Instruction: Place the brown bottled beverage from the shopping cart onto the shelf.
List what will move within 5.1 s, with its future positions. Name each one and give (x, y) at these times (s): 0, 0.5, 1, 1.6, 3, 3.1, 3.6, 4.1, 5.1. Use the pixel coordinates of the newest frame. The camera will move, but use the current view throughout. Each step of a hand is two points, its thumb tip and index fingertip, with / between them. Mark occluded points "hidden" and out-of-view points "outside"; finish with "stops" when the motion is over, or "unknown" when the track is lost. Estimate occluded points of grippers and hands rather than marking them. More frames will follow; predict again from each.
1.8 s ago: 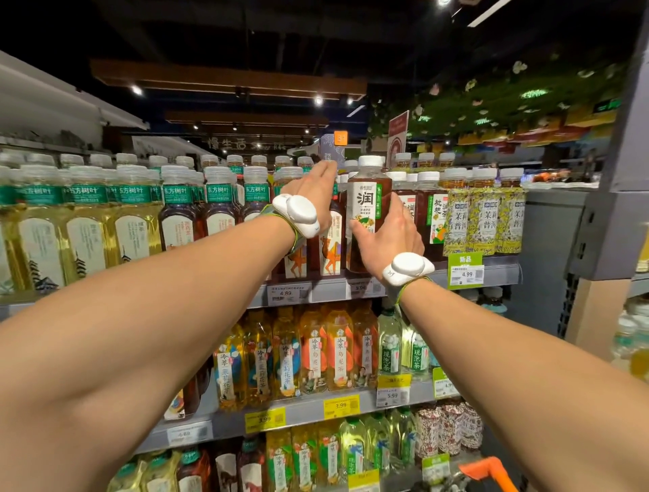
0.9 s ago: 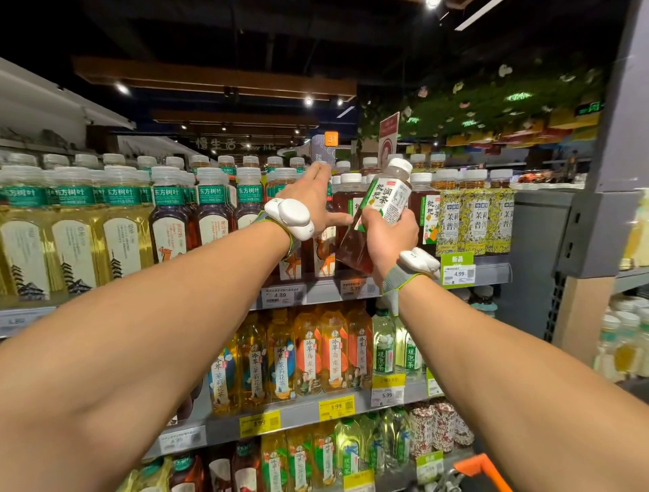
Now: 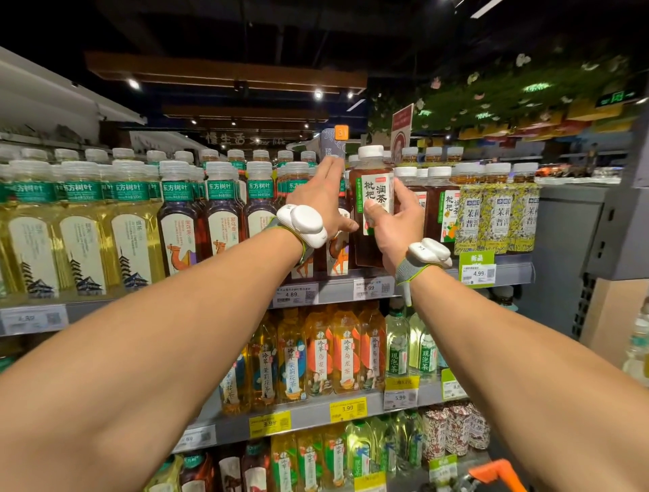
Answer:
loquat tea bottle with white cap: (410, 200) (410, 200) (410, 200) (410, 200) (410, 200) (410, 200) (414, 190) (431, 204) (409, 213)
left hand: (357, 227)/(340, 160) (361, 226)/(352, 163) (363, 222)/(353, 169) (343, 216)/(340, 152) (341, 217)/(341, 157) (341, 218)/(340, 158) (360, 209)/(345, 156) (359, 212)/(365, 186) (356, 210)/(358, 200)
right hand: (366, 202)/(383, 180) (371, 223)/(390, 194) (369, 246)/(397, 203) (359, 245)/(397, 204) (358, 255)/(393, 233) (353, 250)/(393, 233) (379, 220)/(421, 203) (396, 232)/(435, 217) (387, 248)/(419, 231)

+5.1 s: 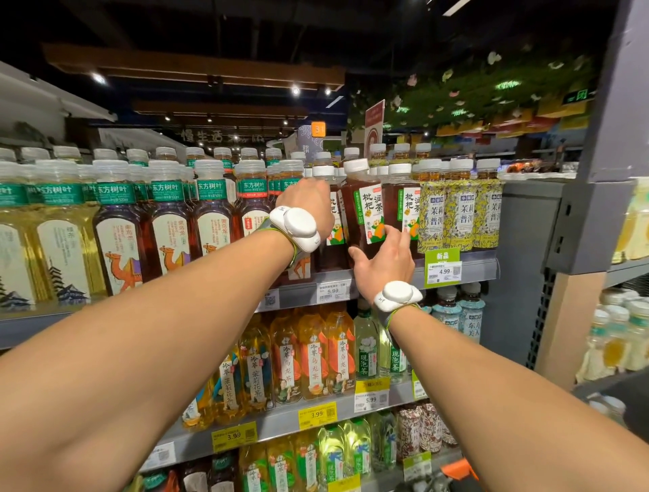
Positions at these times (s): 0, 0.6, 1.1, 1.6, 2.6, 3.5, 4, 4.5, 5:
loquat tea bottle with white cap: (363, 213) (378, 214) (386, 182) (425, 203) (406, 211) (385, 219) stops
left hand: (317, 210)/(319, 199) (318, 213)/(321, 198) (330, 215)/(323, 201) (367, 218)/(374, 172) (351, 219)/(366, 180) (328, 171)/(326, 156) (326, 192)/(324, 167) (338, 167)/(329, 166) (324, 184)/(329, 148)
right hand: (351, 248)/(384, 229) (358, 246)/(393, 238) (363, 224)/(399, 211) (399, 231)/(434, 219) (385, 242)/(415, 231) (358, 162)/(375, 151) (350, 169)/(361, 180) (357, 167)/(368, 174) (358, 170)/(380, 161)

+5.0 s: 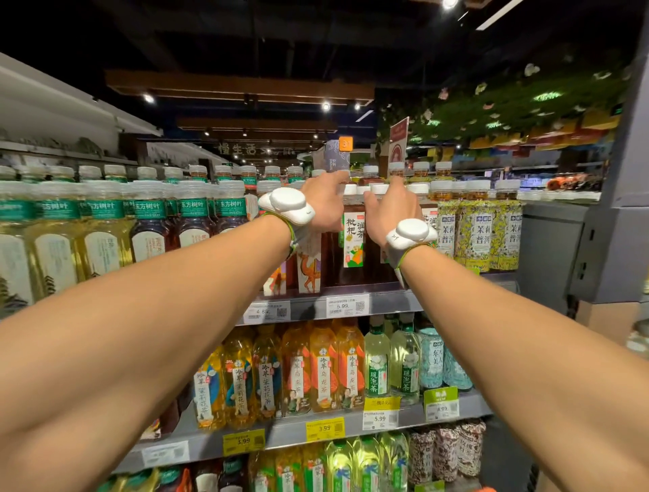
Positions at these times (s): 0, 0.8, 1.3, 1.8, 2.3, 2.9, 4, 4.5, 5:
brown tea bottle with green neck band and camel label: hidden hidden hidden outside outside outside outside outside (244, 403)
left hand: (337, 204)/(343, 170) (260, 195)/(268, 171) (252, 261)/(262, 258) outside outside outside outside outside (212, 340)/(211, 353)
right hand: (371, 191)/(393, 182) (306, 202)/(315, 179) (285, 270)/(291, 268) outside outside outside outside outside (235, 391)/(271, 385)

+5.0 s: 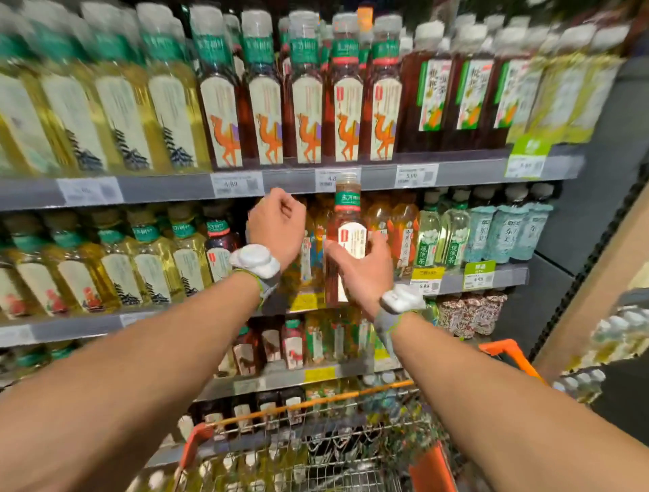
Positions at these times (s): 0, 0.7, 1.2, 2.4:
brown tea bottle with green neck band and camel label: (346, 241) (316, 101) (309, 60) (298, 82)
left hand: (291, 197)/(290, 211) (251, 94)/(253, 87) (265, 78)/(280, 46) (260, 83)/(280, 59)
right hand: (322, 241)/(348, 241) (289, 111)/(322, 116) (287, 74)/(319, 73) (284, 104)/(328, 88)

